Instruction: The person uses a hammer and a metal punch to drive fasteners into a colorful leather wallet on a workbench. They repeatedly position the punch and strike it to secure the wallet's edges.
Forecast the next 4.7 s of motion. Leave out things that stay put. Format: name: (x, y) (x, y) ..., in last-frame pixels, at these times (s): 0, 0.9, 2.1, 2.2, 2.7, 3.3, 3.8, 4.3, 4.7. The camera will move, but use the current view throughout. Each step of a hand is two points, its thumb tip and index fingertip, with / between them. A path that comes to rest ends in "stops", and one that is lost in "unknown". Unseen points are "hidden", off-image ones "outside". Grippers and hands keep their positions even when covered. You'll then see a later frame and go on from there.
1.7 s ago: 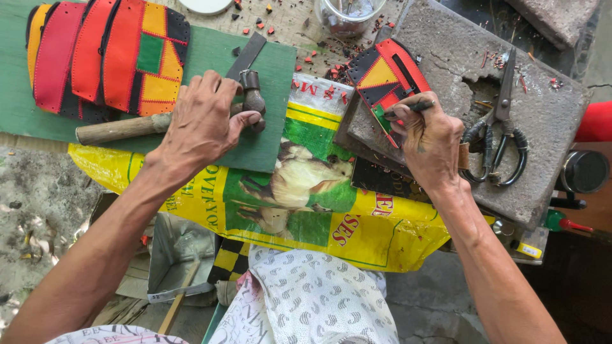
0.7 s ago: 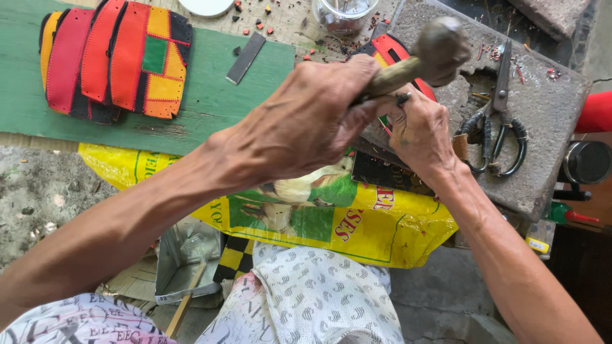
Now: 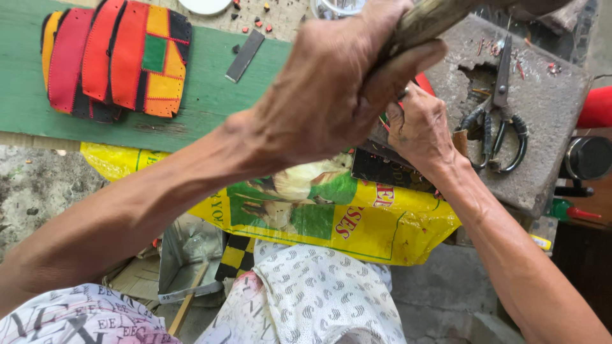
ball-peen hammer with wooden handle: (406, 33) (334, 107) (348, 97) (348, 97) (377, 86) (409, 13) (206, 127) (199, 127) (199, 127)
dark metal punch: (401, 95) (399, 106) (406, 105) (404, 104) (401, 103) (412, 101) (422, 99) (429, 113) (412, 91)
colorful patchwork leather wallet with zipper slot: (419, 84) (419, 84) (419, 84) (419, 84) (419, 84) (419, 84) (419, 84) (392, 75) (373, 55)
left hand: (403, 70)/(382, 58) (340, 108)/(325, 107) (342, 105)/(336, 98) (342, 103)/(335, 97) (381, 104)/(357, 90) (404, 83)/(387, 64) (238, 118)/(224, 109) (375, 88)/(368, 70) (373, 101)/(345, 48)
right hand: (390, 103)/(389, 89) (385, 99)/(393, 98) (393, 104)/(398, 104) (390, 104)/(400, 102) (390, 108)/(393, 102) (399, 109)/(394, 95) (417, 85)/(415, 103) (434, 105)/(427, 111) (420, 80)/(409, 90)

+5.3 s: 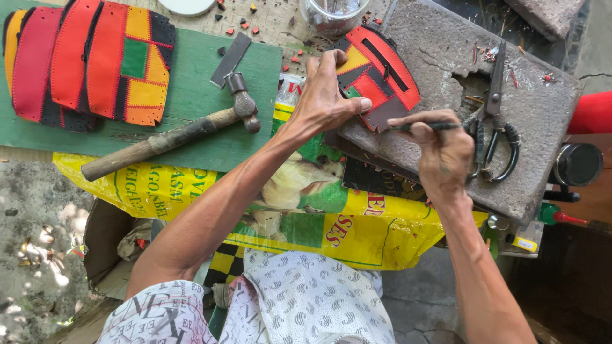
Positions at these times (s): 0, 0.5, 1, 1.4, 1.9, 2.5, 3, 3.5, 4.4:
ball-peen hammer with wooden handle: (184, 135) (184, 135) (184, 135) (184, 135) (228, 128) (396, 110) (418, 95) (354, 107) (335, 111)
dark metal punch: (426, 126) (415, 120) (414, 120) (410, 116) (405, 123) (406, 118) (403, 114) (402, 114) (413, 115)
left hand: (365, 104)/(337, 54) (365, 104)/(337, 54) (365, 103)/(337, 53) (307, 96)/(290, 50) (258, 118)/(245, 116) (394, 118)/(380, 109) (417, 111)/(388, 97) (349, 123)/(329, 116) (326, 120)/(322, 107)
right hand: (414, 123)/(411, 120) (409, 117)/(406, 117) (404, 116)/(403, 116) (393, 113)/(398, 117) (390, 119)/(397, 120) (390, 119)/(398, 114) (391, 118)/(396, 113) (389, 118)/(394, 114) (405, 107)/(403, 111)

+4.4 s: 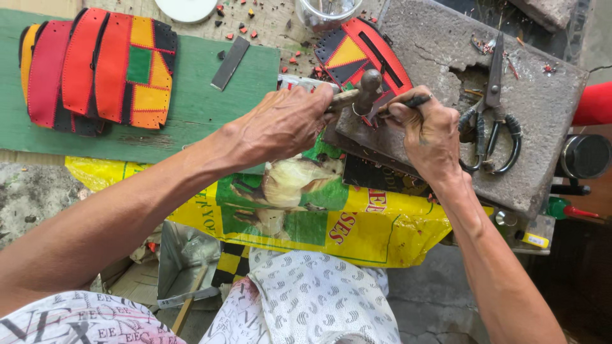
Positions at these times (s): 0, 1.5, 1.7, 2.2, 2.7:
ball-peen hammer with wooden handle: (327, 105) (362, 84) (328, 98) stops
dark metal punch: (404, 106) (391, 102) (392, 98) (404, 99) (401, 96)
left hand: (319, 114)/(315, 102) (357, 97)/(337, 96) (330, 105)/(318, 104) (323, 115)/(316, 102) (324, 116)/(314, 103)
right hand: (395, 98)/(394, 103) (377, 100)/(384, 97) (382, 99)/(386, 99) (397, 91)/(394, 95) (389, 94)/(394, 98)

